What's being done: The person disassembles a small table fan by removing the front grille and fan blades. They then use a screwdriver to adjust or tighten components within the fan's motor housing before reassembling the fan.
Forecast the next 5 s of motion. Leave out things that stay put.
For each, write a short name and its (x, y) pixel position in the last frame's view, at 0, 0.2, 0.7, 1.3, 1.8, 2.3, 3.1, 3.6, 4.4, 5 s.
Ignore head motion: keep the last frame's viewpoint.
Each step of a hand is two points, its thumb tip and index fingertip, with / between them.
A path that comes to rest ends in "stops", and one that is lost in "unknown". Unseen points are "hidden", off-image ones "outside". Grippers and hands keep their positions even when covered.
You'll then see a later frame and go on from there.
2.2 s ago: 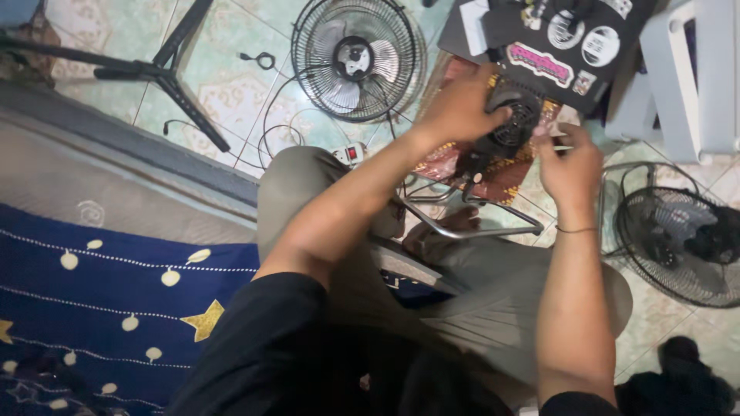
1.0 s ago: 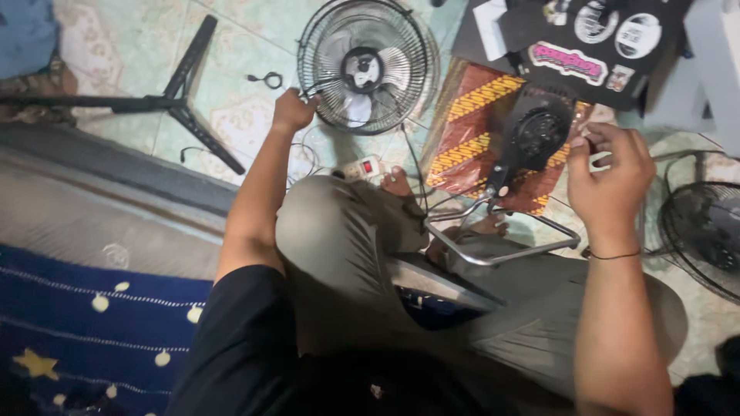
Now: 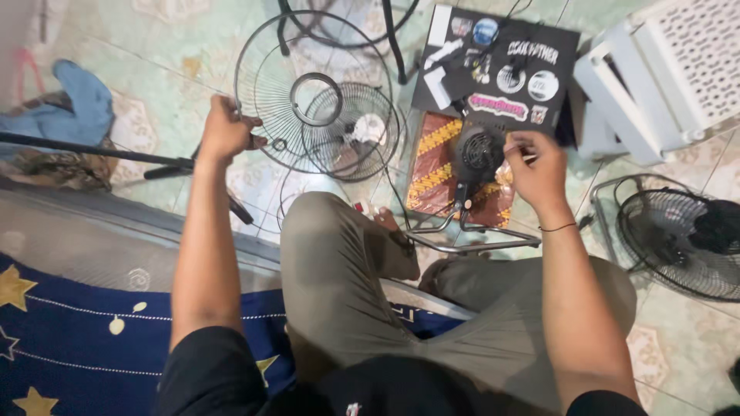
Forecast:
black wire fan grille: (314, 95) (370, 117) (534, 207) (536, 176) (526, 175) (517, 173) (513, 171) (511, 168) (552, 172) (597, 163)
black fan motor on chrome stand: (474, 171) (474, 171) (474, 171) (474, 171) (474, 171) (474, 171) (474, 171) (474, 171) (491, 188) (489, 186)
folding screwdriver multi-tool: hidden hidden hidden hidden hidden hidden hidden hidden (635, 280) (600, 271)
left hand: (250, 121)/(236, 102) (266, 86)/(260, 58) (519, 90)/(529, 54) (462, 142)/(452, 120) (469, 145)/(445, 134) (464, 146)/(443, 126) (461, 144)/(441, 127) (460, 150)/(435, 118) (489, 207)/(517, 150) (496, 206)/(522, 142)
right hand: (507, 148)/(512, 139) (517, 143)/(512, 134) (601, 171)/(599, 145) (586, 176)/(596, 162) (569, 179)/(604, 151) (563, 179)/(594, 153) (557, 183)/(598, 150) (550, 184)/(597, 148) (727, 252)/(726, 240) (572, 270)/(603, 276)

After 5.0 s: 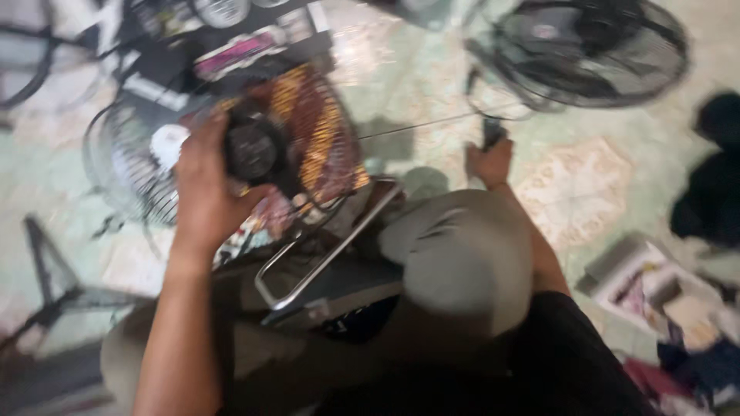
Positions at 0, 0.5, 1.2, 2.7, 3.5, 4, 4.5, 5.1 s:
black wire fan grille: (257, 141) (247, 148) (243, 138) (268, 123) (271, 123) (274, 123) (275, 117) (274, 115)
black fan motor on chrome stand: (266, 162) (256, 175) (254, 163) (271, 141) (275, 140) (277, 138) (278, 133) (276, 130)
folding screwdriver multi-tool: (493, 133) (482, 148) (253, 184) (264, 208) (261, 203) (251, 205) (236, 221) (209, 232)
left hand: (271, 193)/(223, 115) (246, 148)/(207, 106) (264, 177)/(232, 121) (280, 167)/(281, 163) (288, 160)/(283, 162) (290, 161)/(285, 161) (289, 160)/(288, 157) (285, 156)/(286, 154)
right hand: (469, 144)/(503, 131) (510, 141)/(491, 129) (303, 135)/(293, 114) (317, 192)/(290, 162) (312, 188)/(286, 155) (295, 193)/(278, 150) (263, 201)/(275, 161) (264, 202)/(249, 181)

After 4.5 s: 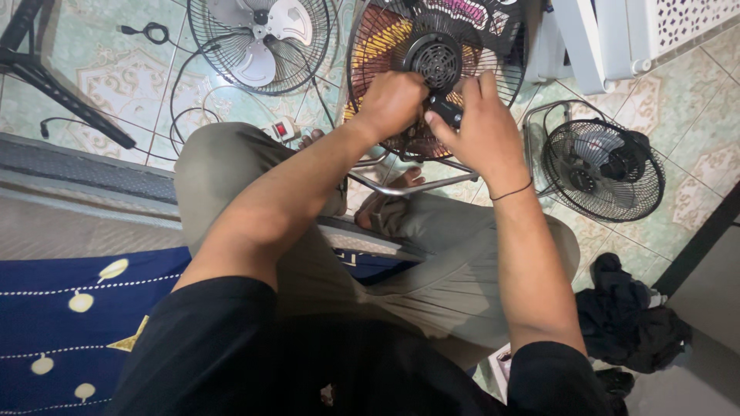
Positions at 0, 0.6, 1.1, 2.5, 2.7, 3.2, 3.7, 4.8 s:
left hand: (417, 103)/(416, 101) (414, 98)/(414, 98) (410, 94)/(410, 92) (416, 100)/(439, 50) stops
right hand: (429, 115)/(459, 92) (439, 115)/(443, 92) (440, 129)/(440, 94) (448, 130)/(440, 98) (447, 129)/(439, 99) (438, 124)/(450, 91) (436, 95)/(445, 78) (433, 134)/(440, 98)

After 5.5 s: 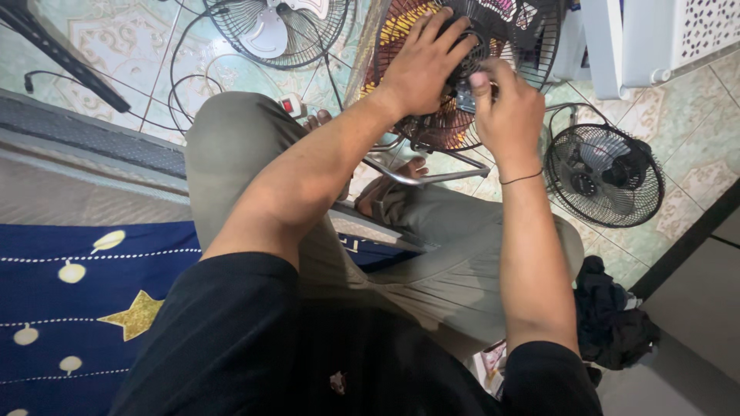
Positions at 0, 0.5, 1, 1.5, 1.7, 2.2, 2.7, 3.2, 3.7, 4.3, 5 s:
left hand: (436, 94)/(474, 36) (440, 90)/(471, 34) (439, 84)/(473, 34) (437, 93)/(472, 35) (436, 97)/(472, 34) (439, 98)/(471, 35) (443, 101)/(473, 32) (439, 89)/(475, 34) (437, 87)/(474, 33) (441, 86)/(476, 31) outside
right hand: (463, 77)/(477, 63) (459, 87)/(484, 85) (457, 96)/(475, 81) (456, 114)/(475, 77) (451, 108)/(480, 85) (448, 123)/(457, 91) (452, 108)/(480, 64) (466, 97)/(469, 77) (460, 95)/(488, 89) (459, 105)/(486, 89) (468, 116)/(466, 79)

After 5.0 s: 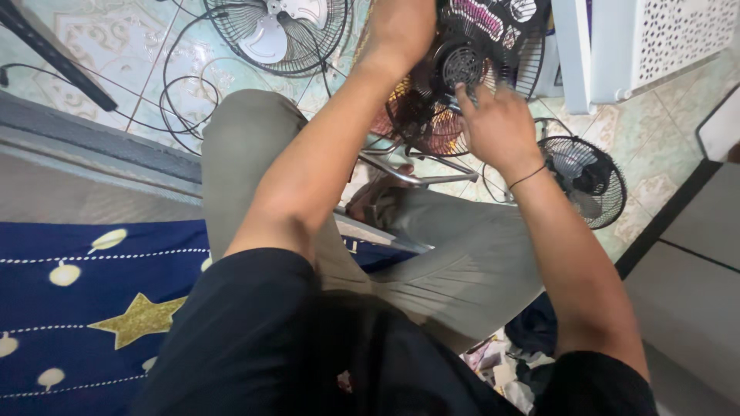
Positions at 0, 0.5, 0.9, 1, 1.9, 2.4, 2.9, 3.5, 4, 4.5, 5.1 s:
black wire fan grille: (465, 65) (474, 78) (474, 80) (474, 81) (472, 82) stops
folding screwdriver multi-tool: (461, 105) (486, 121) (476, 127) (473, 123) (476, 130) (487, 125) (477, 127) (475, 121) (478, 125) (471, 126) (463, 142)
left hand: (429, 7)/(431, 2) (436, 37)/(437, 22) (443, 44)/(438, 32) (445, 44)/(442, 31) (443, 45)/(441, 28) (439, 41)/(437, 28) (440, 44)/(431, 37) (439, 41)/(435, 29) stops
right hand: (462, 122)/(461, 87) (476, 118)/(478, 122) (475, 143)/(485, 116) (475, 136)/(483, 115) (478, 135)/(483, 114) (478, 131)/(494, 113) (465, 120)/(476, 133) (473, 142)/(468, 120) (481, 108)/(471, 120) (466, 143)/(480, 110) (471, 120)/(456, 143)

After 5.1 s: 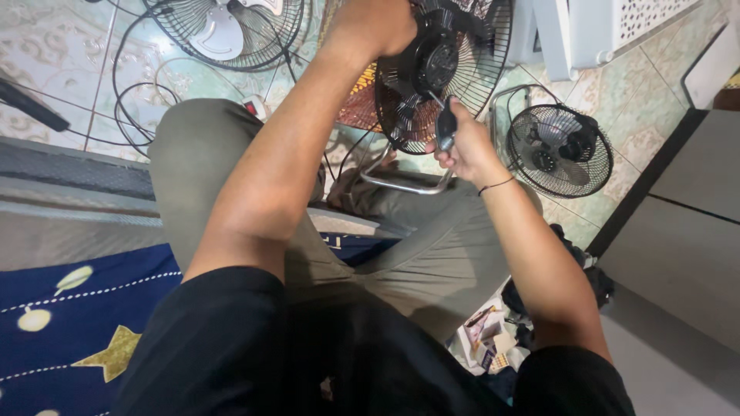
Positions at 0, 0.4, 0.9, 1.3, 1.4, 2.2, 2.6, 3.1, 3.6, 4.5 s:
black fan motor on chrome stand: (425, 74) (428, 74) (426, 76) (428, 76) (429, 76) (435, 77) (438, 91) (435, 96) (435, 90) (437, 82)
folding screwdriver multi-tool: (445, 125) (452, 104) (447, 105) (447, 104) (447, 103) (486, 52) (478, 55) stops
right hand: (451, 101)/(439, 126) (445, 115)/(465, 85) (446, 120)/(451, 80) (430, 101)/(442, 104) (433, 97)/(436, 112) (472, 72)/(485, 26) (469, 74)/(482, 28) (470, 75)/(480, 25) (467, 73)/(477, 19) (462, 72)/(493, 22)

